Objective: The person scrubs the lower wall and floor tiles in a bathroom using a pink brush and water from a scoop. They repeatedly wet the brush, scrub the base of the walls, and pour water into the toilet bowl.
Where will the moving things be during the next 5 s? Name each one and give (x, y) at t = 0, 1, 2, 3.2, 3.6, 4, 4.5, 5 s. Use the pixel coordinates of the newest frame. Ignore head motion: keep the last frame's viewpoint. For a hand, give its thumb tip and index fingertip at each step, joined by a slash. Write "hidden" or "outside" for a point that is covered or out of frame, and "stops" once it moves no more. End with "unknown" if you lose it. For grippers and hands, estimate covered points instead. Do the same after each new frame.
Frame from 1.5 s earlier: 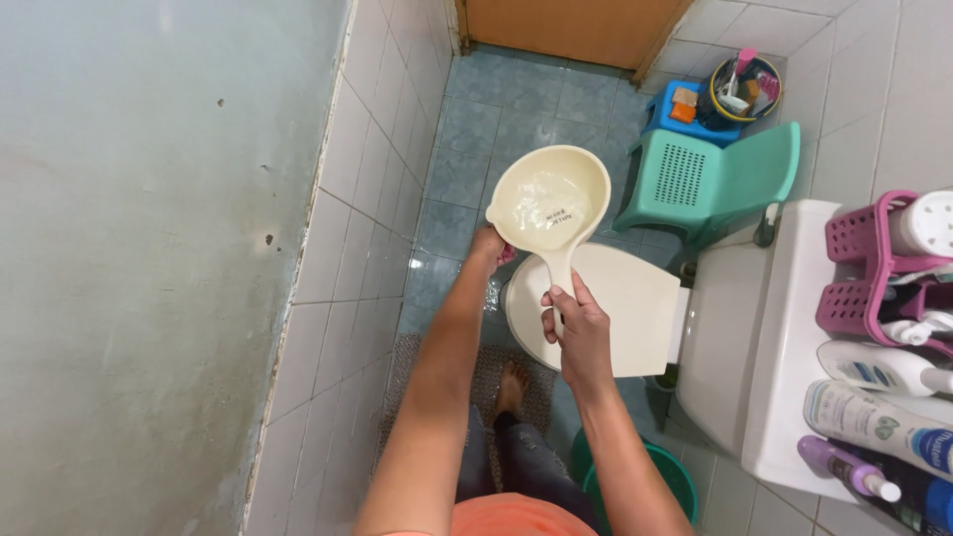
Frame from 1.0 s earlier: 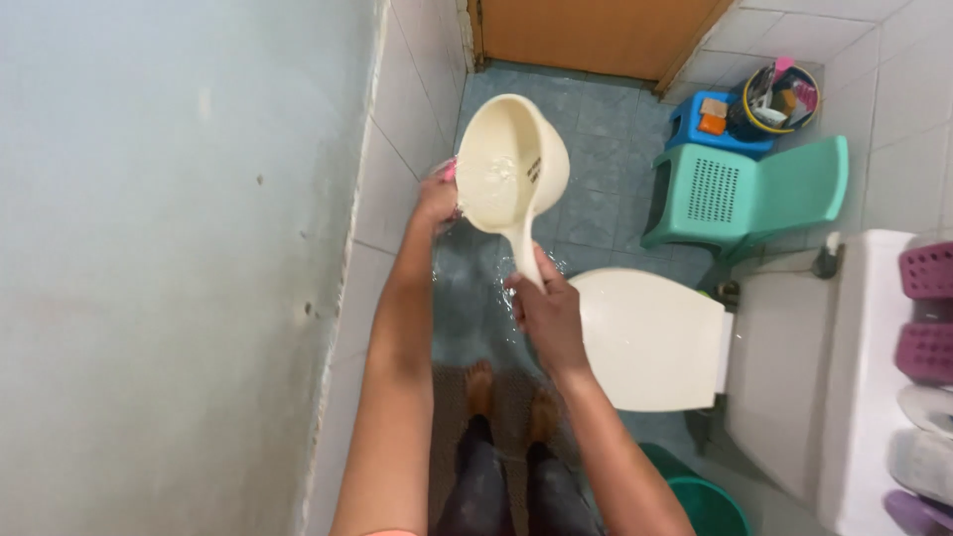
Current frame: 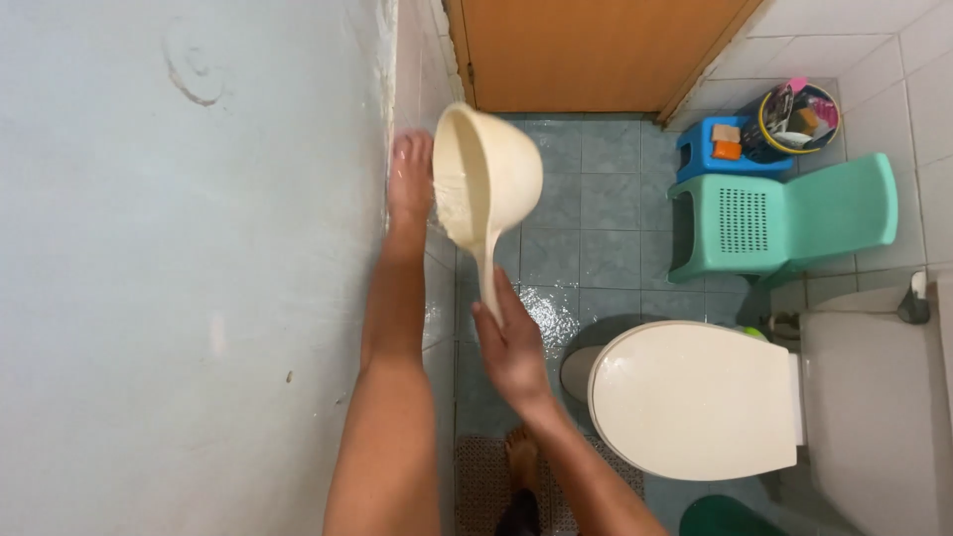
cream plastic water scoop: (485, 186) (609, 298) outside (709, 481) (656, 298) (532, 134) (528, 85) (519, 20)
pink scrub brush: (404, 149) (485, 190) outside (537, 414) (506, 277) hidden hidden hidden
left hand: (424, 174)/(418, 156) (486, 175)/(475, 180) outside (537, 392)/(544, 401) (514, 282)/(493, 259) (455, 161)/(454, 162) (435, 160)/(439, 141) (449, 74)/(441, 54)
right hand: (482, 304)/(499, 268) (623, 391)/(617, 365) outside outside (680, 420)/(681, 373) (577, 239)/(576, 205) (559, 148)/(552, 132) (562, 93)/(557, 77)

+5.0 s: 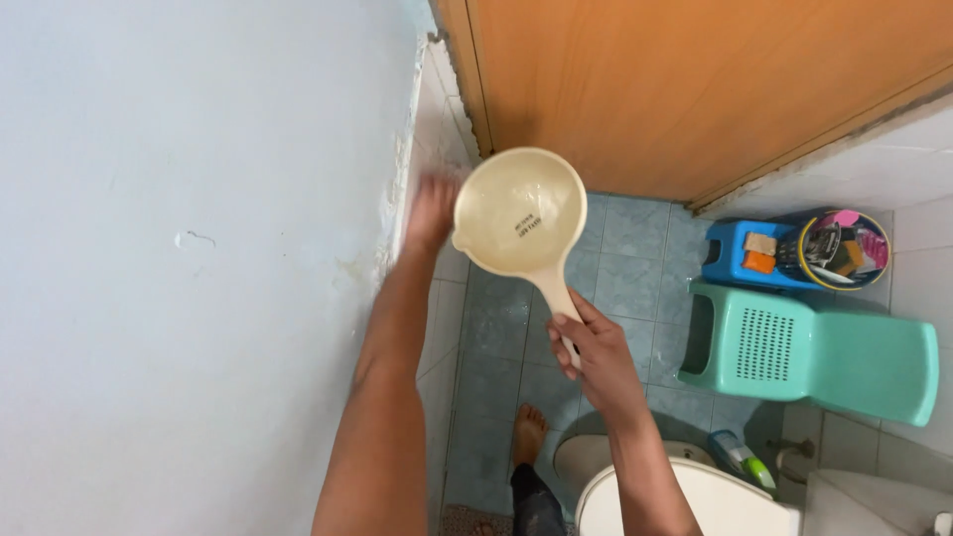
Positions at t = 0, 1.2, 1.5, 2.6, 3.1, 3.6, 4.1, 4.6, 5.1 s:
cream plastic water scoop: (523, 222) (548, 307) (558, 374) outside outside (527, 528) (518, 510) (547, 521) outside
pink scrub brush: hidden hidden hidden hidden hidden (463, 430) (459, 417) (456, 406) (462, 425)
left hand: (454, 207)/(448, 184) (442, 221)/(431, 194) (432, 350)/(428, 322) (422, 476)/(423, 443) (438, 385)/(435, 362) (475, 434)/(467, 423) (439, 421)/(433, 403) (457, 412)/(454, 399) (472, 441)/(465, 422)
right hand: (560, 317)/(559, 283) (577, 411)/(579, 368) (584, 497)/(589, 444) outside outside outside outside outside outside

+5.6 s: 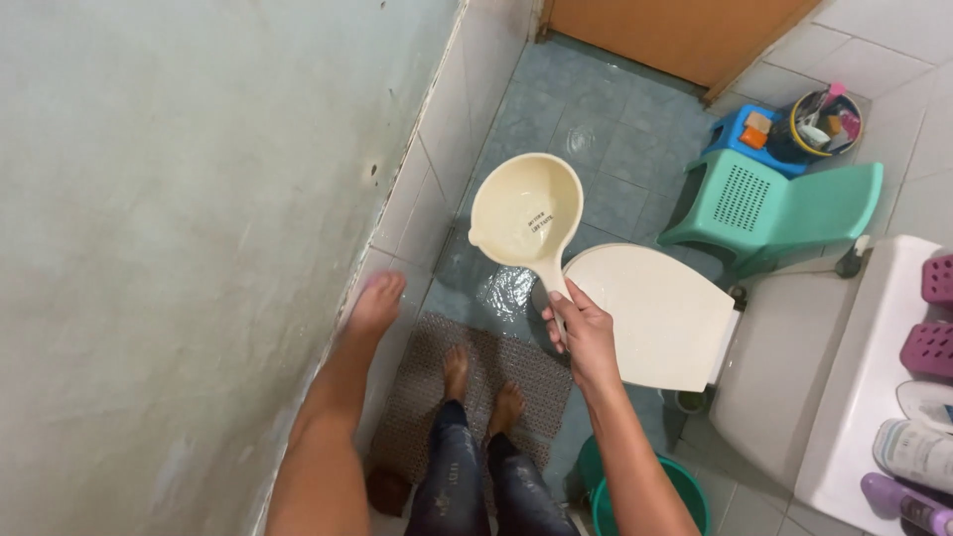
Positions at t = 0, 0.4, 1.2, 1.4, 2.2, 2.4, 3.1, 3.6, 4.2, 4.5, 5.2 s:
cream plastic water scoop: (529, 217) (520, 218) (535, 192) (496, 156) (521, 304) (556, 316) (620, 420) (651, 486) outside (657, 523) (689, 516)
pink scrub brush: (378, 281) (394, 233) (423, 141) (435, 152) (489, 200) (509, 232) (525, 362) (617, 488) (663, 495) (647, 476) (638, 430)
left hand: (387, 295)/(391, 282) (399, 258)/(400, 243) (435, 172)/(435, 153) (462, 162)/(455, 159) (486, 184)/(488, 207) (504, 212)/(514, 239) (544, 354)/(530, 356) (643, 505)/(609, 473) (690, 511)/(647, 478) (675, 487)/(633, 462) (668, 450)/(637, 439)
right hand: (556, 295)/(562, 278) (522, 309)/(535, 284) (524, 276)/(540, 257) (487, 265)/(505, 239) (516, 349)/(516, 342) (536, 372)/(542, 360) (593, 473)/(592, 454) (623, 515)/(621, 508) (620, 524)/outside (629, 524)/(626, 522) outside

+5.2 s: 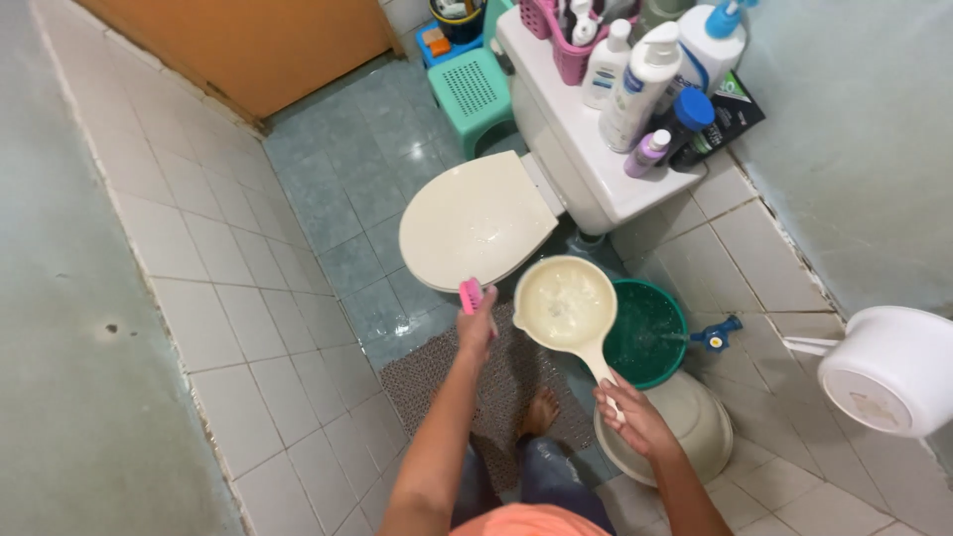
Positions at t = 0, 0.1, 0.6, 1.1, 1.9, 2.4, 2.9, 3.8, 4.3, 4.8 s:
cream plastic water scoop: (567, 311) (526, 294) (312, 231) (260, 187) (251, 66) outside outside outside outside outside
pink scrub brush: (472, 296) (434, 294) (259, 252) (214, 232) (197, 100) outside outside outside outside outside
left hand: (493, 288)/(488, 302) (456, 277)/(456, 295) (290, 252)/(294, 256) (240, 223)/(243, 233) (225, 88)/(228, 105) outside outside outside outside outside
right hand: (600, 381)/(593, 366) (570, 367)/(564, 344) (355, 303)/(363, 275) (246, 214)/(241, 205) (219, 88)/(232, 84) (283, 9)/outside outside outside outside outside

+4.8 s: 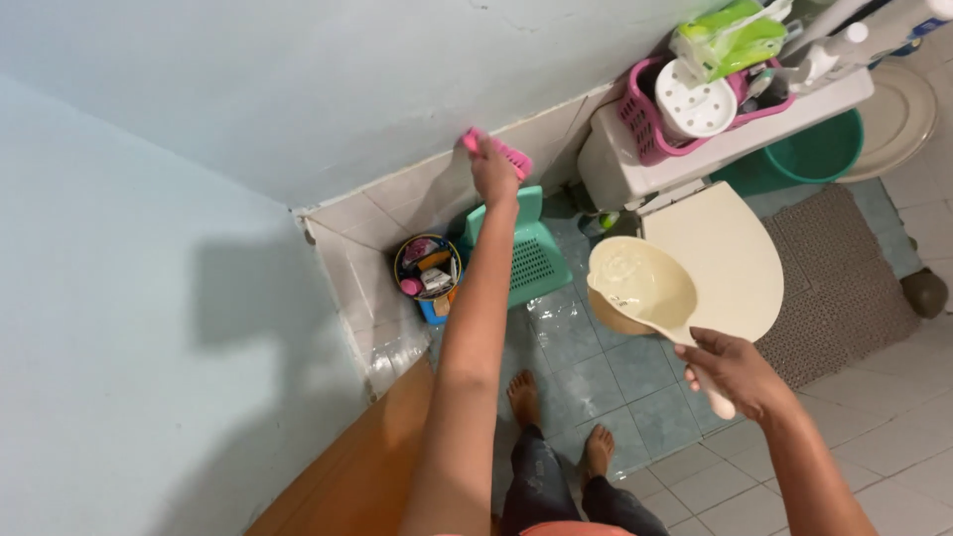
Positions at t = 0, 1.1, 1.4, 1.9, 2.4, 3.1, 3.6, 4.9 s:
cream plastic water scoop: (645, 292) (619, 262) (619, 204) (571, 266) (414, 257) (515, 269) (456, 261) (576, 286)
pink scrub brush: (499, 153) (534, 228) (547, 149) (451, 205) (336, 279) (354, 335) (369, 329) (501, 301)
left hand: (481, 142)/(479, 149) (539, 223)/(516, 214) (549, 164)/(538, 139) (464, 219)/(450, 192) (341, 283)/(326, 254) (377, 323)/(368, 302) (393, 318)/(379, 308) (489, 288)/(486, 293)
right hand: (676, 347)/(690, 338) (652, 336)/(652, 293) (633, 289)/(648, 255) (599, 341)/(602, 298) (495, 312)/(486, 276) (580, 304)/(560, 270) (526, 298)/(508, 266) (613, 337)/(603, 299)

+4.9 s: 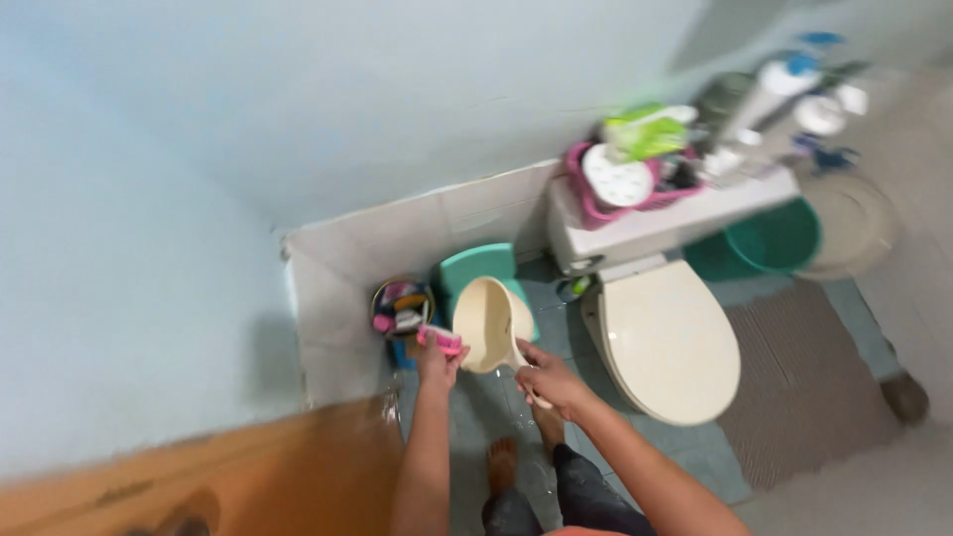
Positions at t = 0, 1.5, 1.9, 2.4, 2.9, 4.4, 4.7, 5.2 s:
cream plastic water scoop: (493, 326) (911, 425) outside outside outside outside outside (825, 203)
pink scrub brush: (441, 339) (774, 342) (837, 309) (932, 280) outside outside (950, 277) (790, 306)
left hand: (429, 324)/(430, 332) (787, 330)/(763, 335) (852, 298)/(822, 306) (952, 265)/(907, 273) outside outside outside/(917, 276) (795, 290)/(784, 305)
right hand: (517, 376)/(519, 343) (920, 450)/(899, 446) outside outside outside outside outside (849, 244)/(837, 227)

